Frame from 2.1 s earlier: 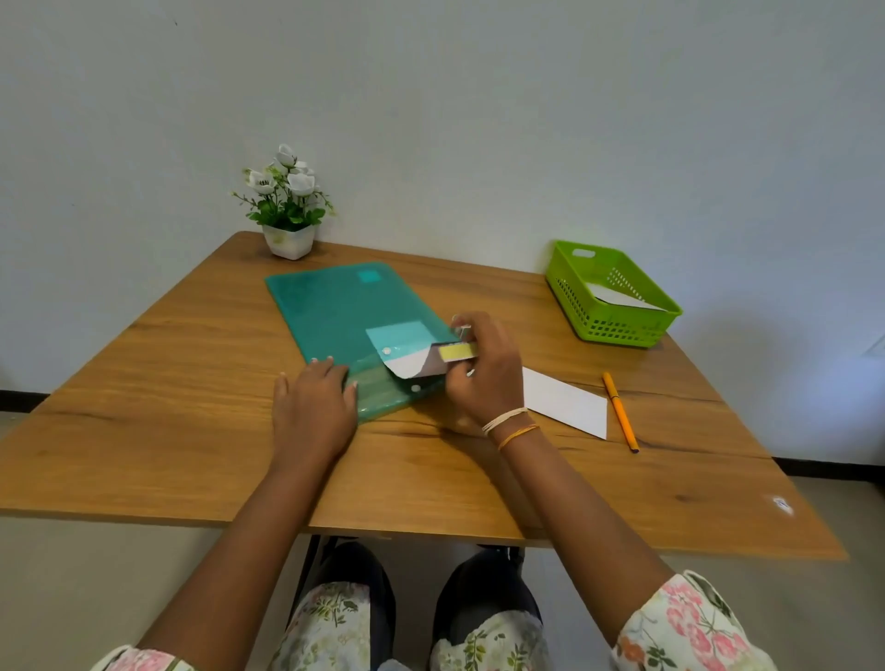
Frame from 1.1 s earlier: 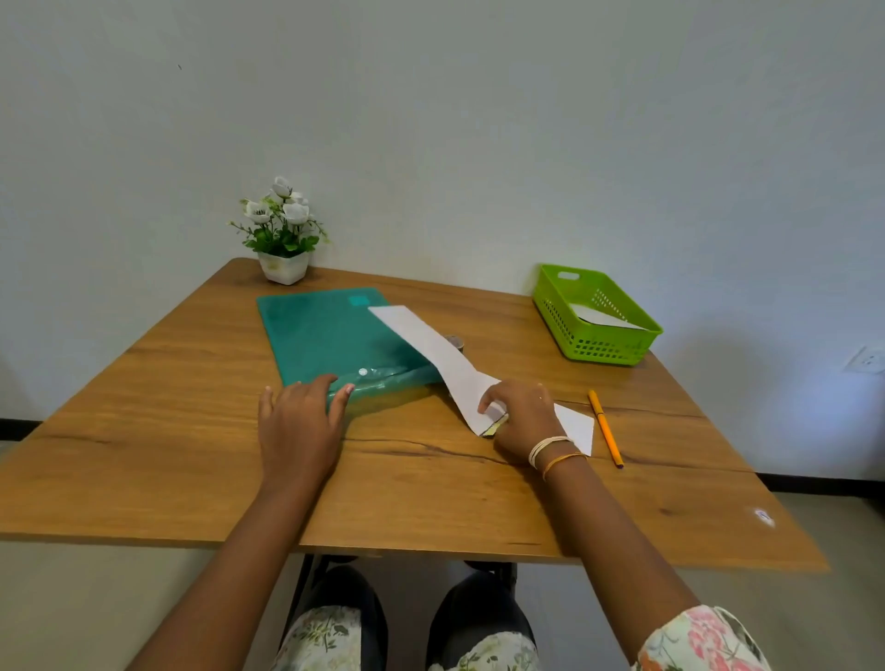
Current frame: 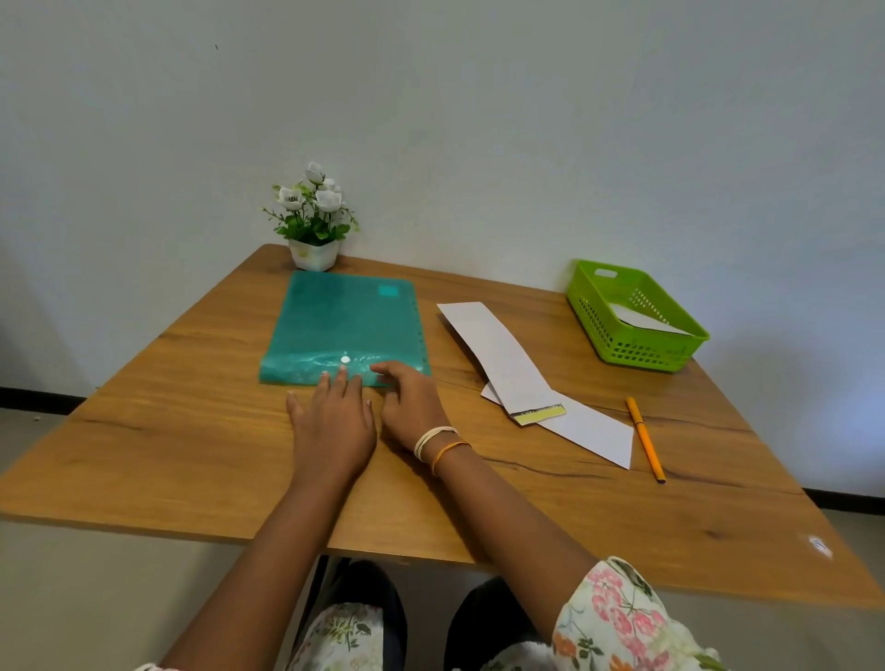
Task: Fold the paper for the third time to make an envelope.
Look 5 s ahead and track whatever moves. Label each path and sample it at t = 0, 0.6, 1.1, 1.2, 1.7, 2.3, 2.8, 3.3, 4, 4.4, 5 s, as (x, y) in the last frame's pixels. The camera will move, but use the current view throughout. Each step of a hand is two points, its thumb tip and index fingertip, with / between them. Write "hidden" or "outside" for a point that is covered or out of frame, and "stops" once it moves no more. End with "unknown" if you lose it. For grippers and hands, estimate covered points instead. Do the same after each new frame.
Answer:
teal plastic folder: (348, 327) (330, 327) stops
white envelope with patterned lining: (499, 356) (495, 342) (426, 369) (418, 370) (432, 371) (430, 366) (416, 357) (414, 356) (426, 360) (431, 358) (438, 360)
folded white paper: (570, 422) (570, 422) (570, 422) (570, 422) (562, 412) (562, 445) (569, 459) (570, 462) (542, 464) (535, 438) (523, 434)
left hand: (366, 395)/(356, 370) (365, 395)/(321, 368) (397, 403)/(405, 378) (402, 405)/(416, 384) (471, 429)/(466, 393) (455, 418)/(464, 403) (464, 399)/(462, 398) (462, 395)/(459, 393) (471, 406)/(476, 399) (470, 406)/(466, 392) (469, 403)/(466, 389)
right hand: (390, 394)/(373, 368) (506, 374)/(507, 375) (411, 411)/(422, 397) (436, 394)/(440, 382) (524, 412)/(549, 392) (536, 398)/(538, 397) (534, 413)/(538, 404) (530, 420)/(535, 413) (494, 401)/(519, 392) (534, 422)/(543, 414) (501, 437)/(496, 409)

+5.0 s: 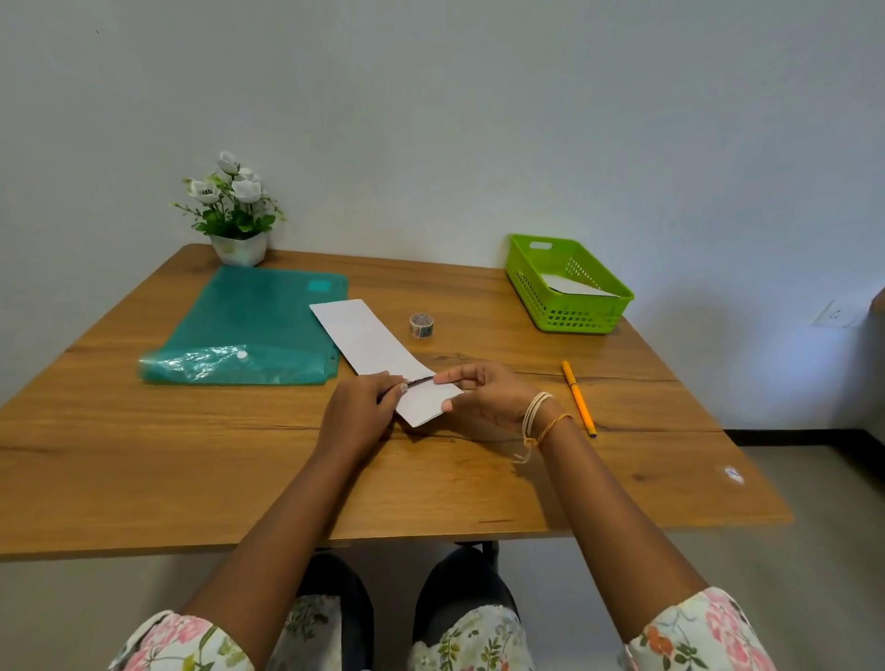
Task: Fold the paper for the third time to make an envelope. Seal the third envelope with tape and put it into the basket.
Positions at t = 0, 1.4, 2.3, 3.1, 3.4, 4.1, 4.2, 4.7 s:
white envelope with patterned lining: (366, 343) (384, 349) (388, 348) (389, 350) (408, 335) (434, 371) stops
left hand: (402, 382)/(400, 370) (407, 392)/(409, 378) (417, 401)/(426, 383) (409, 402)/(419, 385) (390, 383)/(391, 359) (392, 386)/(383, 363) stops
right hand: (436, 412)/(430, 385) (440, 411)/(434, 385) (431, 409)/(427, 399) (425, 393)/(445, 382) (481, 369)/(479, 363) (516, 391)/(501, 387) (499, 383)/(490, 377) (437, 333)/(426, 317)

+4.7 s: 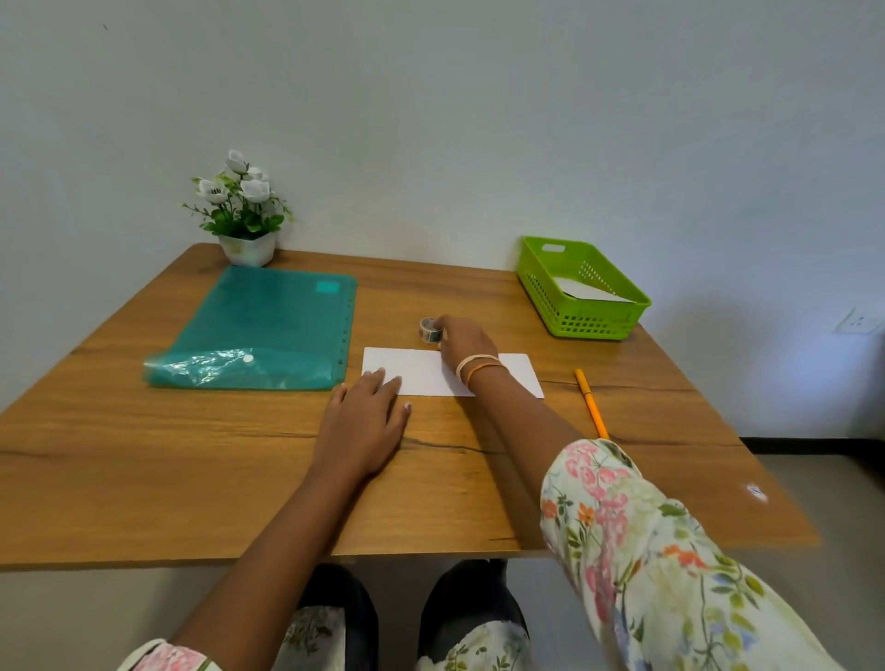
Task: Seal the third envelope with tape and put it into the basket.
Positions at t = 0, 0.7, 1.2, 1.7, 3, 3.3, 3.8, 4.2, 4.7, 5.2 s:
small patterned tape roll: (431, 329) (411, 395) (404, 408) (397, 396) (408, 319) stops
small teal stamp-like piece of tape: hidden hidden hidden (444, 378) (484, 368) (526, 368) (520, 375) (514, 366) (489, 366) (489, 385)
left hand: (406, 397)/(397, 367) (399, 391)/(405, 365) (392, 394)/(399, 380) (379, 384)/(386, 371) (450, 372)/(450, 351) (459, 391)/(452, 366) (460, 392)/(452, 367) (461, 392)/(451, 366) (480, 367)/(474, 365) (476, 378)/(476, 381)
right hand: (447, 338)/(435, 322) (428, 387)/(420, 400) (419, 396)/(419, 395) (461, 370)/(455, 375) (495, 366)/(491, 371) (537, 364)/(533, 367) (525, 369)/(525, 371) (521, 366)/(524, 367) (491, 376)/(492, 377) (493, 379)/(496, 379)

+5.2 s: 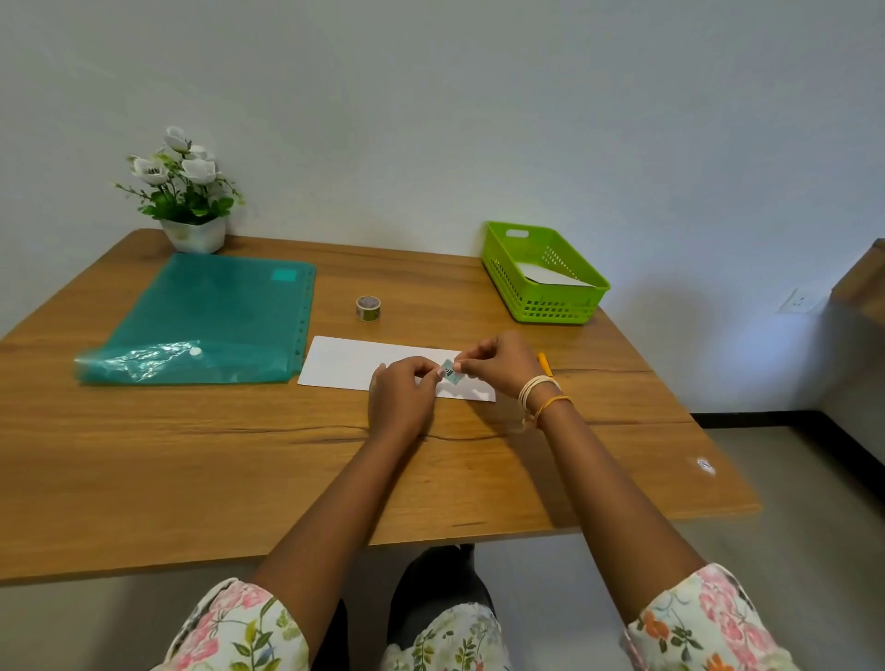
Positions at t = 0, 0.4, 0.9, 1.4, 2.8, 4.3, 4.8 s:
white envelope with patterned lining: (397, 368) (397, 368) (397, 368) (397, 368) (397, 368) (439, 408) (495, 312)
small teal stamp-like piece of tape: (451, 372) (479, 356) (479, 361) (479, 364) (480, 362) (458, 342) (455, 260)
left hand: (438, 366)/(438, 369) (448, 374)/(434, 353) (448, 381)/(438, 364) (448, 381)/(438, 364) (448, 380)/(439, 367) (440, 384)/(406, 375) unknown
right hand: (455, 366)/(458, 366) (481, 358)/(488, 359) (485, 367)/(488, 370) (481, 367)/(492, 372) (465, 380)/(470, 354) (491, 376)/(487, 361) (531, 344)/(535, 342)

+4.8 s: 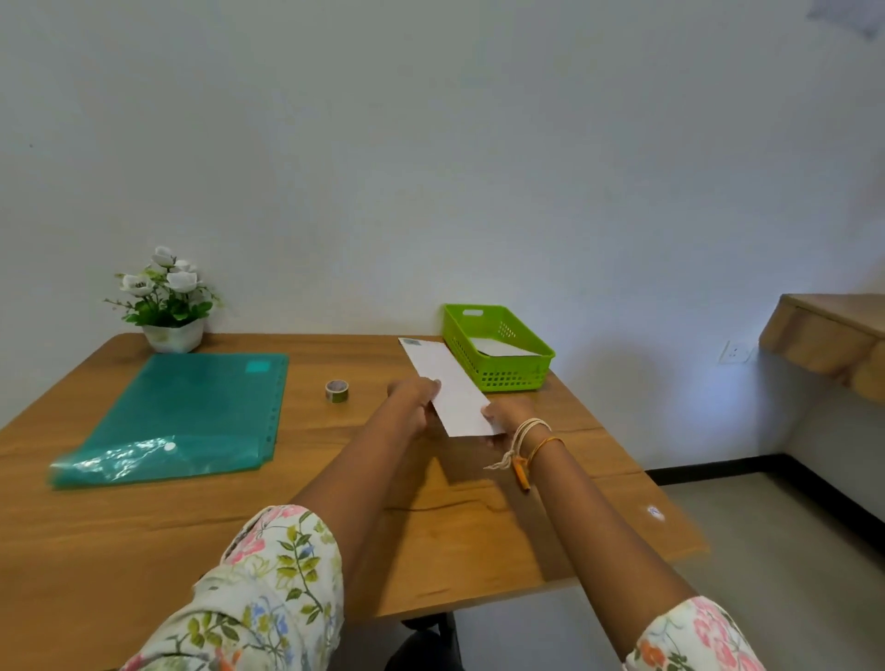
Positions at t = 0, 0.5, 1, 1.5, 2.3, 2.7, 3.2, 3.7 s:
white envelope with patterned lining: (449, 385) (503, 321) (499, 338) (498, 344) stops
small patterned tape roll: (337, 392) (337, 392) (337, 392) (337, 392) (337, 392) (337, 392) (362, 387) (415, 369)
small teal stamp-like piece of tape: (412, 342) (476, 293) hidden hidden hidden hidden hidden hidden
orange pen: (520, 470) (520, 470) (520, 470) (520, 470) (457, 435) (424, 416) (435, 377) (435, 366)
right hand: (485, 411)/(487, 409) (530, 341)/(528, 340) (520, 327)/(525, 334) (524, 345)/(531, 346) (465, 442)/(470, 443) (424, 420)/(434, 420) (437, 381)/(443, 383) (435, 370)/(444, 371)

